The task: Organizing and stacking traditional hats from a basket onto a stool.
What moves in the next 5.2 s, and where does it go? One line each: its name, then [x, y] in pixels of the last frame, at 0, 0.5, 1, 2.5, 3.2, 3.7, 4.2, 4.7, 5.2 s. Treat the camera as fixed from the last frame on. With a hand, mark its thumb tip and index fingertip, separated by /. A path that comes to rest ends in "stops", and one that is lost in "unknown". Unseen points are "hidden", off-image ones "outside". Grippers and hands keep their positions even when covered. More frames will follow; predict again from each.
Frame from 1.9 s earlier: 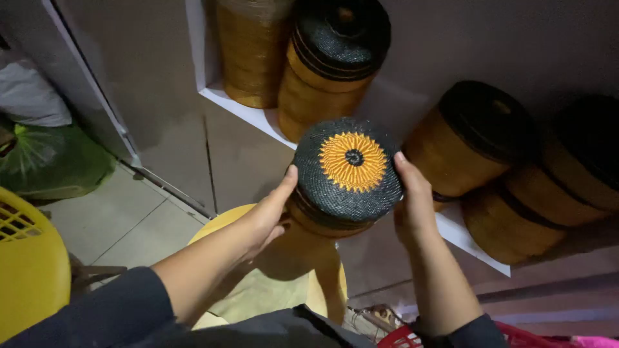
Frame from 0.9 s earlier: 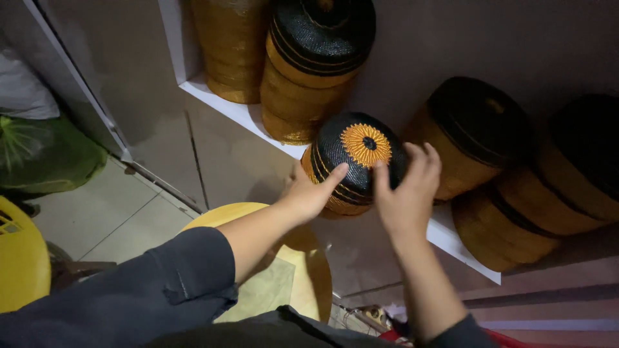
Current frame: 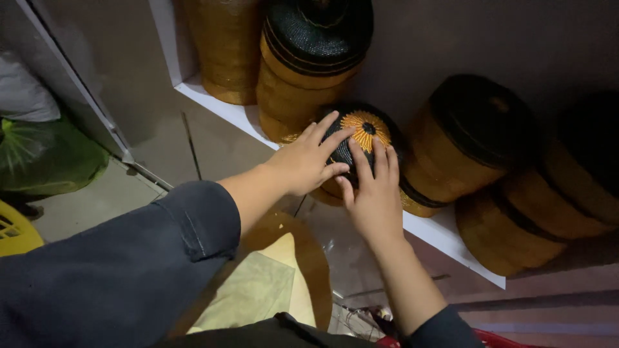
short stack of black and gold hats with large orange sunflower top: [356, 150] [356, 144] [362, 146] [369, 146] [382, 148] [376, 138] stops
left hand: [346, 170]/[351, 127] [341, 161]/[351, 121] [345, 161]/[352, 122] [329, 173]/[347, 124] [319, 155]/[347, 105] [316, 133]/[333, 76] [294, 113]/[324, 68] [306, 107]/[314, 47] [261, 71]/[226, 10]
right hand: [340, 181]/[354, 142] [346, 168]/[360, 131] [348, 169]/[363, 133] [356, 167]/[369, 135] [379, 178]/[387, 146] [399, 167]/[433, 128] [425, 179]/[454, 136] [446, 174]/[499, 145] [520, 194]/[604, 197]

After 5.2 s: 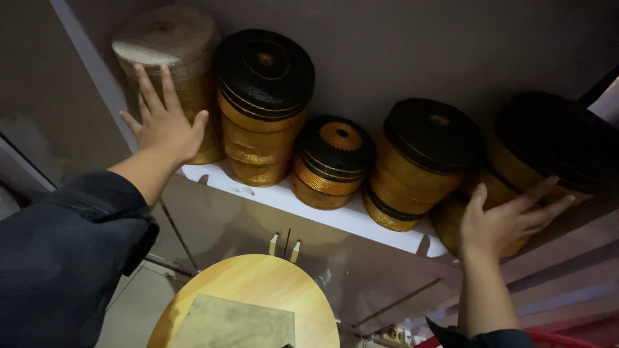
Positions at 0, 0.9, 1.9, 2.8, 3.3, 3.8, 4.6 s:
left hand: [204, 112]/[160, 63] [242, 149]/[240, 86] [240, 175]/[243, 115] [238, 141]/[221, 79] [243, 108]/[206, 49] [160, 93]/[121, 43] [239, 112]/[220, 51]
right hand: [481, 194]/[557, 186] [376, 208]/[400, 166] [315, 233]/[312, 188] [332, 203]/[339, 162] [394, 172]/[418, 133] [470, 146]/[530, 117] [389, 157]/[418, 116]

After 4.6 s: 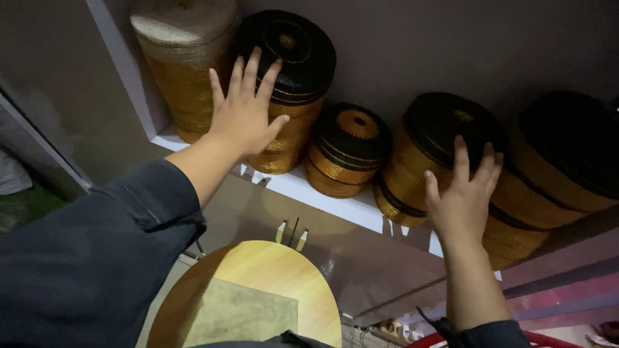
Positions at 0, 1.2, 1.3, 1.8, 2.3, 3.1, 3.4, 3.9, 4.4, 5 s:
left hand: [285, 118]/[276, 59] [303, 212]/[309, 151] [307, 223]/[318, 161] [356, 280]/[393, 227] outside outside outside outside outside outside
right hand: [426, 175]/[459, 140] [394, 273]/[441, 237] [393, 284]/[442, 252] outside outside outside outside outside outside outside

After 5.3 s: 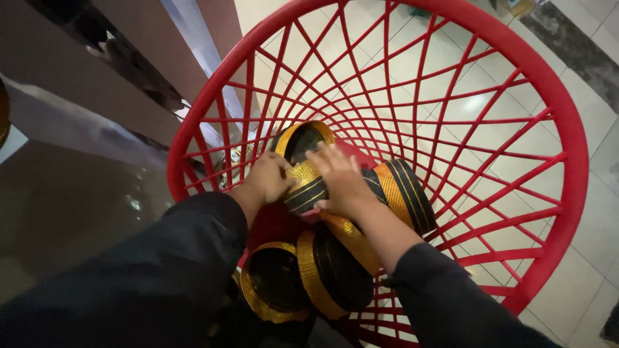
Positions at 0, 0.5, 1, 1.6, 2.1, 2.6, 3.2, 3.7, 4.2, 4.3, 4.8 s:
black and gold hat with small gold button top: [308, 179] [305, 175] [314, 170] [319, 158] [235, 159] [42, 244] outside outside outside outside outside
black and gold hat with gold petal flower top: [405, 197] [391, 186] [401, 181] [416, 172] [344, 174] [155, 236] outside outside outside outside outside
black and gold hat with shiny radial ribbed top: [303, 142] [295, 140] [291, 134] [292, 178] stops
left hand: [295, 183]/[286, 172] [294, 159]/[290, 163] [292, 142]/[291, 150] [276, 117]/[289, 135] [189, 150]/[208, 149] outside outside outside outside outside outside
right hand: [316, 208]/[308, 152] [376, 216]/[401, 167] [386, 209]/[416, 164] [399, 200]/[432, 152] [354, 199]/[392, 146] [258, 218]/[250, 168] [122, 297]/[46, 267] [64, 323]/outside [58, 336]/outside [66, 344]/[2, 342] [61, 346]/[7, 336]

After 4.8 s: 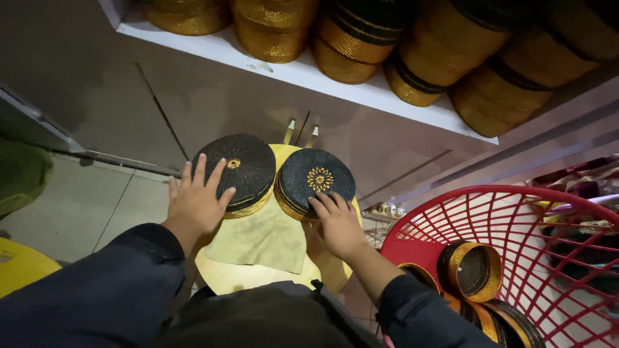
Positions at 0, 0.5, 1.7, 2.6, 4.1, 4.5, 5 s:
black and gold hat with shiny radial ribbed top: [471, 272] [471, 272] [471, 272] [460, 261] [457, 258] [476, 258] [440, 214]
black and gold hat with gold star wheel top: [513, 324] [513, 324] [513, 324] [491, 317] [511, 327] [558, 319] [542, 279]
left hand: [232, 189]/[221, 158] [249, 181]/[238, 149] [423, 244]/[437, 212] [432, 261]/[439, 256] [441, 253]/[446, 257] [488, 241]/[484, 232] [448, 181]/[440, 193]
right hand: [317, 228]/[312, 198] [330, 229]/[329, 194] [467, 323]/[513, 306] outside/[546, 337] outside [532, 340]/outside [521, 314]/[605, 319]

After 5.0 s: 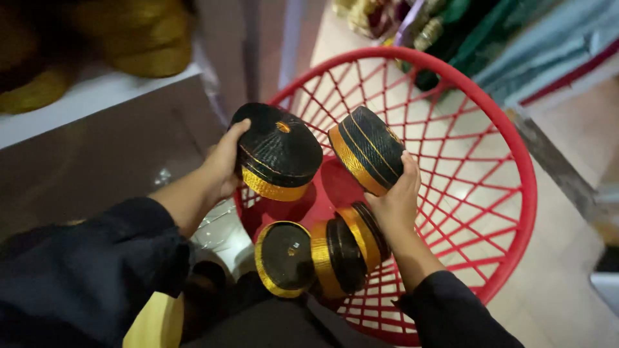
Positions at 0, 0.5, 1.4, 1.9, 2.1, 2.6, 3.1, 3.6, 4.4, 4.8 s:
black and gold hat with shiny radial ribbed top: [277, 152] [168, 167] outside outside outside outside outside outside outside outside
black and gold hat with gold star wheel top: [368, 151] [275, 147] [117, 252] [101, 303] [109, 310] [86, 337] [113, 326] stops
left hand: [246, 122]/[257, 135] [109, 158]/[147, 163] outside outside outside outside outside outside outside outside
right hand: [368, 189]/[405, 154] [300, 175]/[319, 133] [215, 241]/[177, 205] [214, 269]/[168, 249] [209, 256]/[174, 263] [194, 285]/[155, 289] [213, 292]/[165, 286] [213, 300]/[167, 267] [216, 304]/[180, 259] [200, 310]/[175, 261]

